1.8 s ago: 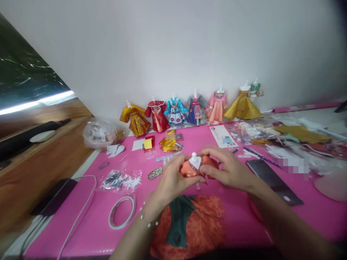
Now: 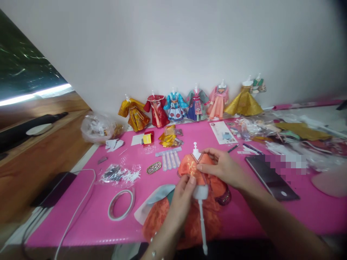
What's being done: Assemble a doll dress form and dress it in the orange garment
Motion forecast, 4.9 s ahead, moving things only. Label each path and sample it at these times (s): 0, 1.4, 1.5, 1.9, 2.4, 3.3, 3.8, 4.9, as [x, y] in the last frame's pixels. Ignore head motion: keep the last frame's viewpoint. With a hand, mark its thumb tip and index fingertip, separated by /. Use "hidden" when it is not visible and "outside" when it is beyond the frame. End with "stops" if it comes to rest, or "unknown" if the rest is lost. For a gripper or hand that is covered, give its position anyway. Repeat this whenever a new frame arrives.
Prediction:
white doll dress form with orange top: [198, 172] [201, 207] [202, 209] [205, 210] [207, 210] [207, 209] [208, 209] [204, 211]
left hand: [195, 175]/[200, 180] [210, 222]/[204, 222] [210, 224]/[205, 223] [214, 227]/[210, 219] [208, 218]/[210, 227] [209, 217]/[211, 212] [216, 226]/[211, 222] [212, 223]/[204, 226]
right hand: [197, 167]/[198, 158] [221, 202]/[214, 196] [217, 194]/[211, 183] [208, 197]/[204, 182] [211, 197]/[209, 175] [212, 202]/[208, 177] [215, 194]/[210, 178] [207, 216]/[203, 187]

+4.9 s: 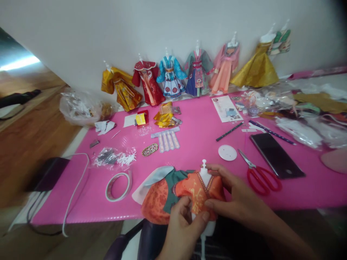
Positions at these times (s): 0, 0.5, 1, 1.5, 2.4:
white doll dress form with orange top: [203, 196] [202, 196] [197, 194] [145, 166] [133, 167]
orange and green doll skirt: [169, 194] [169, 194] [169, 194] [169, 194] [178, 197]
left hand: [212, 211]/[203, 209] [212, 212]/[201, 211] [203, 210]/[194, 208] [151, 178]/[141, 179] [134, 176]/[129, 174]
right hand: [206, 201]/[202, 170] [208, 210]/[202, 174] [214, 211]/[218, 217] [223, 181]/[223, 182] [206, 178]/[208, 180]

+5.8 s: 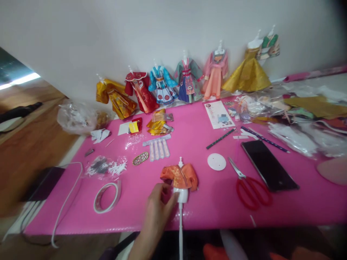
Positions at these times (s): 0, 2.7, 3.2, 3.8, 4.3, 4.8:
orange and green doll skirt: hidden [213, 252] [199, 251] [173, 240] [182, 212] [185, 208]
left hand: [177, 191]/[172, 191] [178, 255]/outside [166, 242]/outside [163, 219]/[158, 217] [174, 182]/[170, 183] [175, 177]/[171, 179]

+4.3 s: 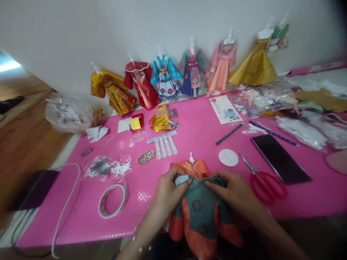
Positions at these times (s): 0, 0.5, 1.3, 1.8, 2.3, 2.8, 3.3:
orange and green doll skirt: [202, 211] [202, 206] [202, 206] [199, 203] [198, 201] [201, 201] [204, 203]
left hand: [189, 180]/[185, 181] [187, 174]/[184, 177] [186, 174]/[183, 178] [183, 174]/[183, 178] [179, 175]/[177, 174] [192, 174]/[189, 177] [191, 179]/[189, 181]
right hand: [206, 182]/[208, 185] [204, 174]/[206, 177] [202, 173]/[204, 175] [201, 173]/[204, 177] [206, 172]/[208, 166] [190, 153]/[190, 154] [193, 152]/[191, 153]

